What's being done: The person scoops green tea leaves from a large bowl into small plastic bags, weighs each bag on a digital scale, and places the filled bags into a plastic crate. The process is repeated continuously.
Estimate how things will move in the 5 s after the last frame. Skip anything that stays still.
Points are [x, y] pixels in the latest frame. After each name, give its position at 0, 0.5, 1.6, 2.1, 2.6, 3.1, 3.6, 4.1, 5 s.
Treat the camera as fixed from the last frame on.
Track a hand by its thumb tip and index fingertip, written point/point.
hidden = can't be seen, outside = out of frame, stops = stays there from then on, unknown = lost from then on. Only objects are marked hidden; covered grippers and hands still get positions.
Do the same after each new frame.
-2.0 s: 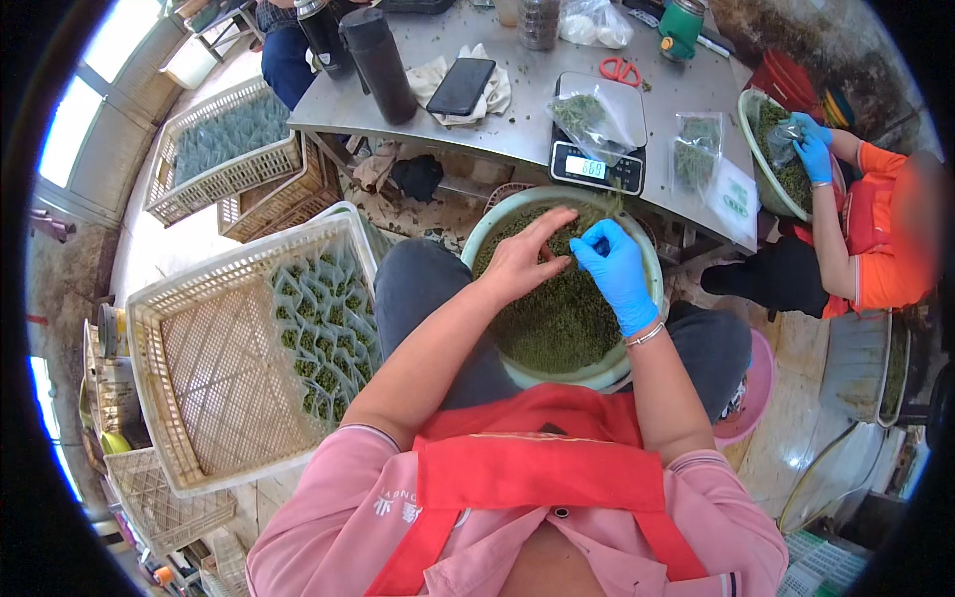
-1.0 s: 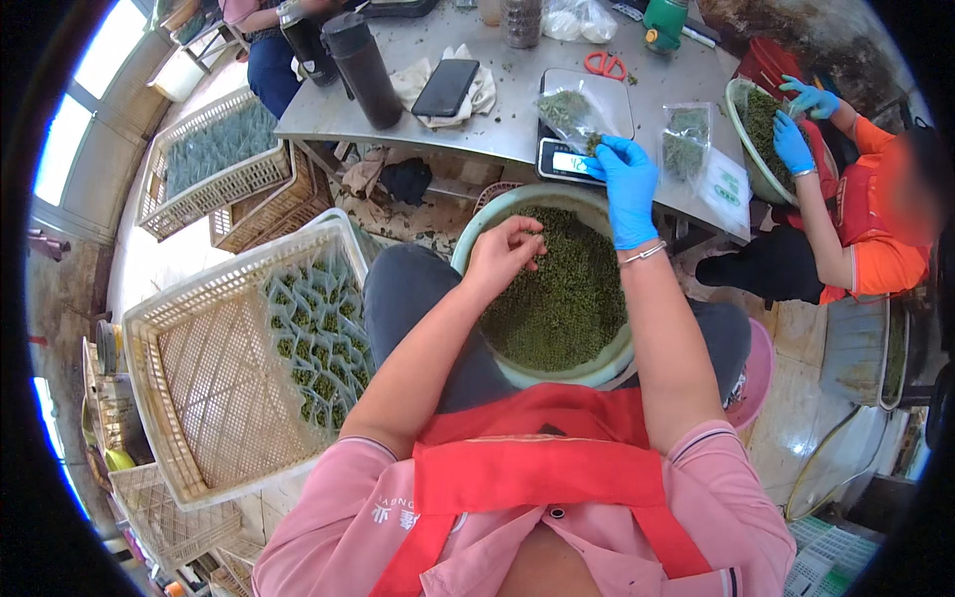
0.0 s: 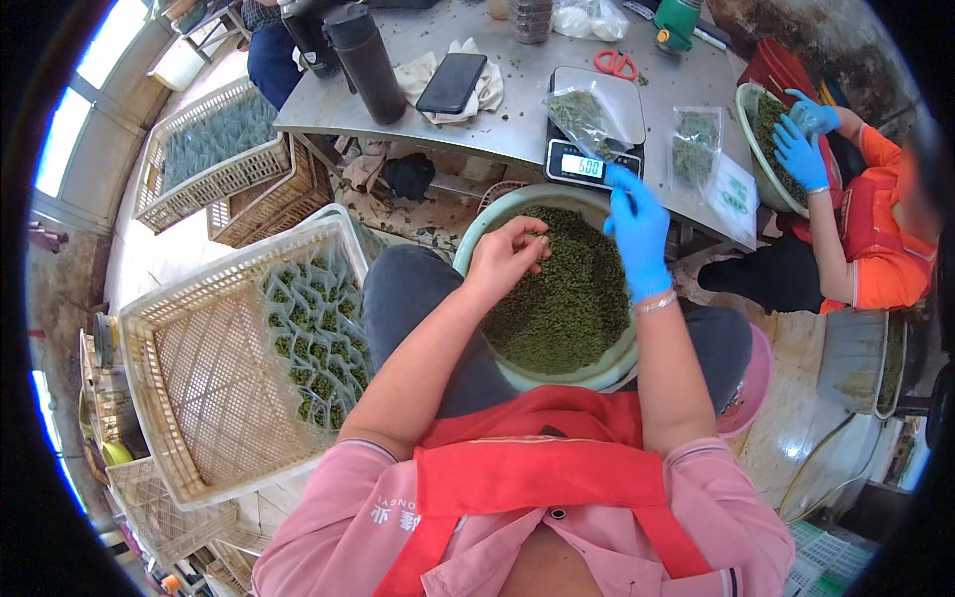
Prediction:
left hand: [542, 242]/[543, 230] [537, 254]/[538, 235] [566, 282]/[569, 278] [549, 269]/[549, 259] [549, 267]/[548, 257] [545, 270]/[544, 258] [549, 268]/[548, 257] [551, 261]/[550, 249] [520, 181]/[517, 175]
right hand: [613, 195]/[612, 172] [553, 288]/[551, 283] [587, 276]/[580, 267] [628, 173]/[616, 161] [632, 185]/[624, 171] [638, 170]/[625, 162] [618, 176]/[624, 173] [643, 202]/[644, 177] [595, 166]/[594, 147]

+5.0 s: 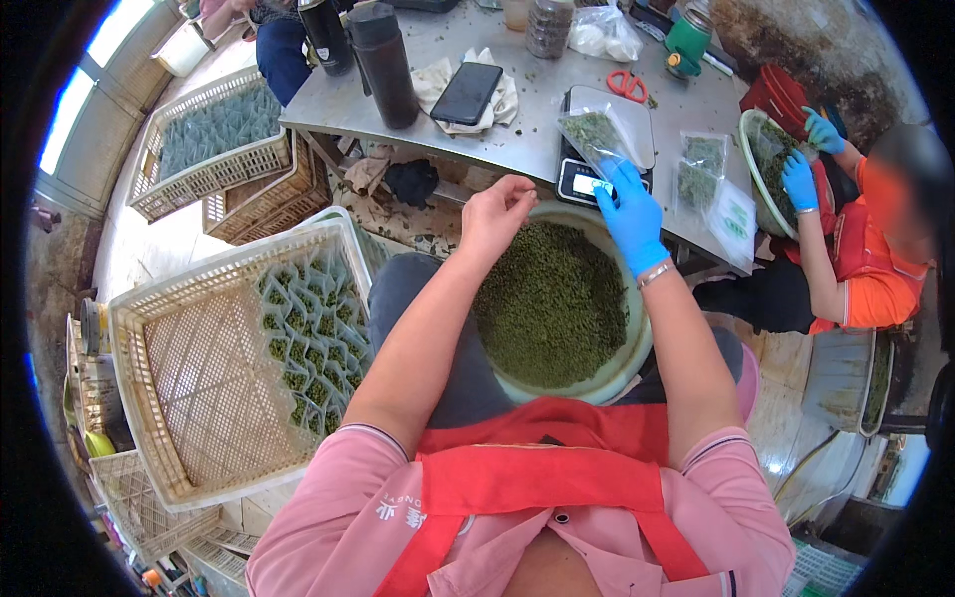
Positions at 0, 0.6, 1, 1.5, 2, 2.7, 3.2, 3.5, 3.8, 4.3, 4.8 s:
small plastic bag of green leaves: [597, 139] [541, 169] [551, 169] [513, 175] [233, 361] [291, 378] hidden hidden hidden hidden hidden
small plastic bag of green leaves: [700, 172] [700, 172] [700, 172] [700, 172] [603, 135] stops
left hand: [531, 197]/[527, 190] [530, 201]/[521, 163] [535, 199]/[525, 160] [513, 177]/[500, 169] [239, 378]/[226, 368] [294, 380]/[260, 368] [484, 251]/[484, 231] [506, 247]/[504, 230] [504, 247]/[504, 233] [510, 253]/[509, 242] [515, 257]/[512, 247]
right hand: [605, 187]/[605, 168] [546, 195]/[539, 188] [541, 207]/[532, 188] [716, 174]/[711, 158] [650, 175]/[645, 146] [536, 361]/[539, 349] [578, 320]/[577, 316] [633, 193]/[621, 189] [536, 350]/[546, 357] [552, 337]/[552, 331] [620, 228]/[613, 218]

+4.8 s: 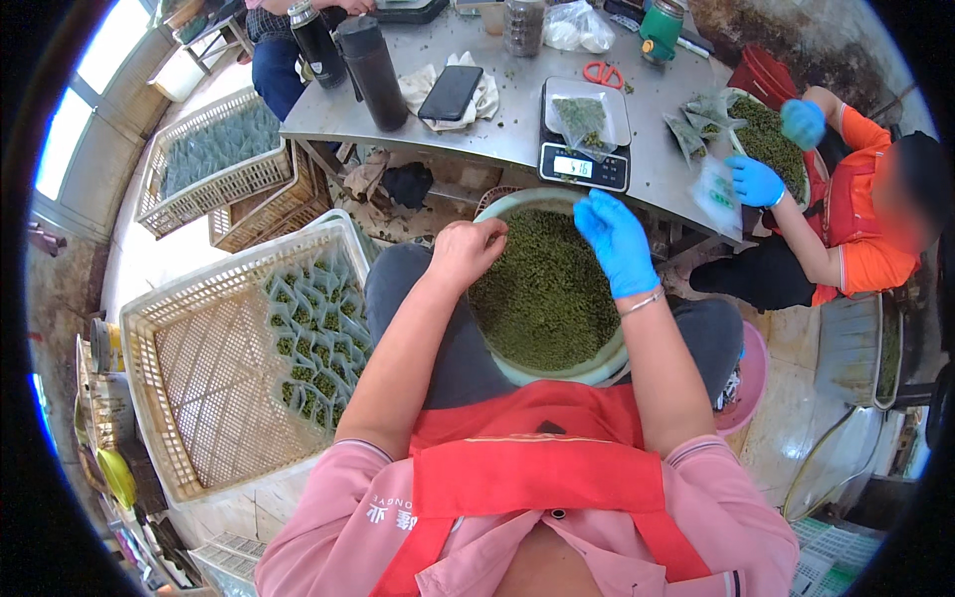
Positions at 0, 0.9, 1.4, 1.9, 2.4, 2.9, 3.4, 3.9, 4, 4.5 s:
small plastic bag of green leaves: [582, 122] [582, 122] [582, 122] [558, 116] [524, 156] [503, 156] [494, 162] [242, 406] [256, 422] [308, 404]
small plastic bag of green leaves: [685, 139] [685, 139] [685, 139] [685, 139] [685, 139] [685, 139] [635, 102] [561, 137] stops
left hand: [503, 240]/[500, 232] [516, 190]/[514, 182] [514, 189]/[510, 181] [513, 154]/[501, 127] [518, 189]/[504, 147] [517, 175]/[491, 153] [496, 162]/[481, 157] [244, 408]/[236, 408] [266, 426]/[253, 426] [334, 424]/[312, 424]
right hand: [600, 204]/[593, 196] [580, 210]/[578, 195] [569, 214]/[568, 182] [565, 147]/[560, 135] [529, 180]/[518, 168] [657, 158]/[659, 136] [640, 125]/[632, 112] [566, 238]/[554, 223] [535, 273]/[522, 261] [539, 360]/[532, 349]

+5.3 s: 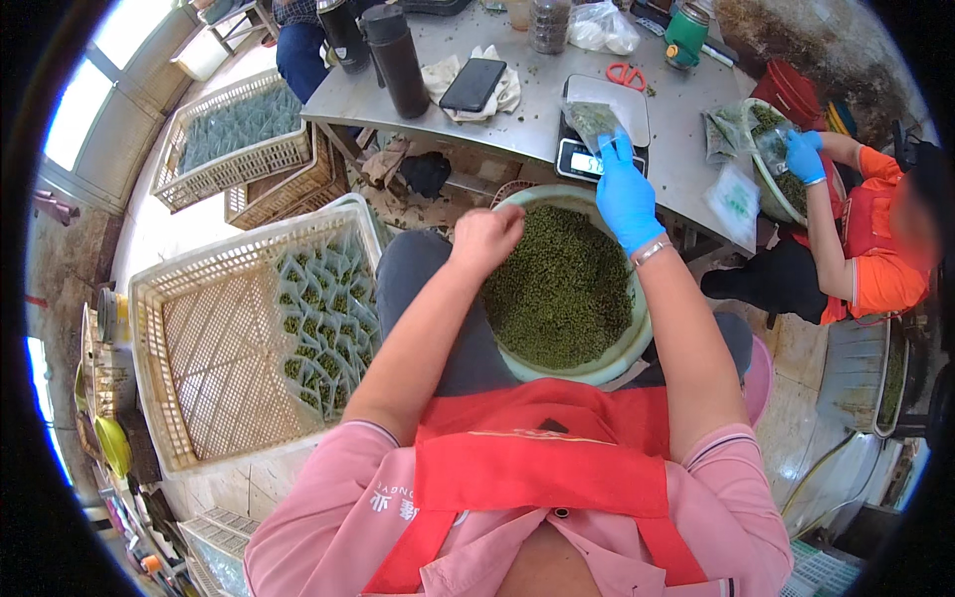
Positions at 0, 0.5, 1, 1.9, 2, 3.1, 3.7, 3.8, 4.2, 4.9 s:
green sprig: hidden hidden [622, 154] [592, 214] [590, 213] [577, 245] [581, 237] [586, 236] [627, 172] [623, 153]
left hand: [520, 224]/[518, 216] [542, 237]/[541, 229] [545, 238]/[544, 232] [565, 240]/[564, 239] [566, 241]/[564, 239] [570, 241]/[572, 242] [569, 253]/[567, 250] [574, 252]/[573, 251] [565, 246]/[564, 253] [569, 247]/[572, 253]
right hand: [611, 174]/[604, 142] [616, 159]/[624, 147] [627, 175]/[627, 170] [615, 216]/[611, 212] [614, 213]/[610, 210] [593, 250]/[591, 234] [592, 243]/[592, 237] [605, 236]/[603, 231] [653, 198]/[651, 190] [625, 153]/[650, 126]

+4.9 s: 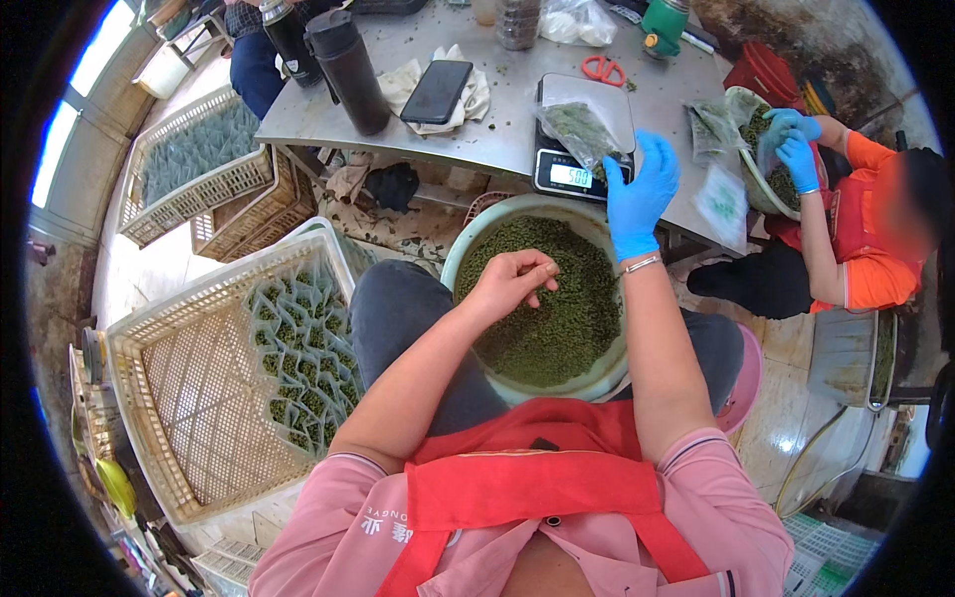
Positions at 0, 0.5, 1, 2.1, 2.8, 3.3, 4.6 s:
small plastic bag of green leaves: [579, 133] [579, 133] [579, 133] [579, 133] [506, 147] [521, 165] [464, 167]
small plastic bag of green leaves: [709, 130] [709, 130] [709, 130] [709, 130] [709, 130] [709, 130] [568, 107]
left hand: [552, 269]/[556, 273] [548, 263]/[546, 257] [543, 261]/[543, 258] [525, 228]/[524, 209] [512, 180]/[487, 147] [505, 197]/[497, 150] [456, 172]/[448, 170]
right hand: [609, 161]/[637, 131] [611, 217]/[612, 197] [560, 279]/[553, 271] [606, 206]/[606, 186] [529, 170]/[521, 157] [522, 197]/[506, 172] [618, 133]/[609, 110]

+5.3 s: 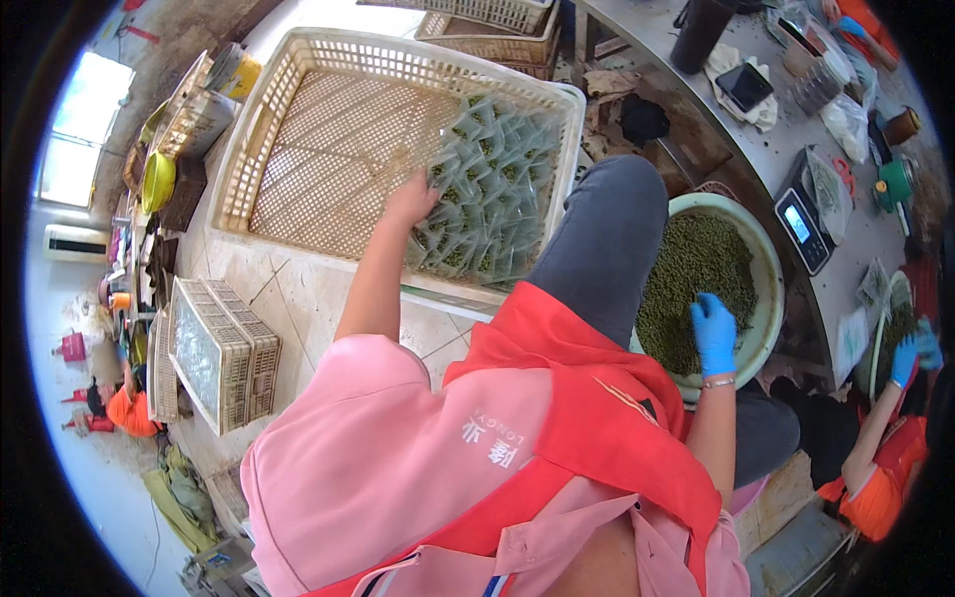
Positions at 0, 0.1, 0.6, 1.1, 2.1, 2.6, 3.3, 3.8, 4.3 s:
green sprig: hidden hidden [683, 311] [744, 278] [739, 278] [734, 289] [762, 291] [824, 218] hidden
left hand: [435, 190]/[419, 174] [427, 185]/[410, 163] [702, 239]/[716, 226] [741, 276]/[742, 272] [730, 277]/[734, 267] [727, 288]/[726, 275] [737, 232]/[735, 227] [741, 264]/[740, 261] [746, 265]/[746, 263]
right hand: [693, 307]/[700, 295] [666, 322]/[674, 315] [692, 313]/[694, 309] [759, 290]/[759, 279] [745, 290]/[745, 285] [735, 299]/[736, 299] [764, 294]/[763, 291] [823, 239]/[820, 225] [760, 280]/[760, 264]

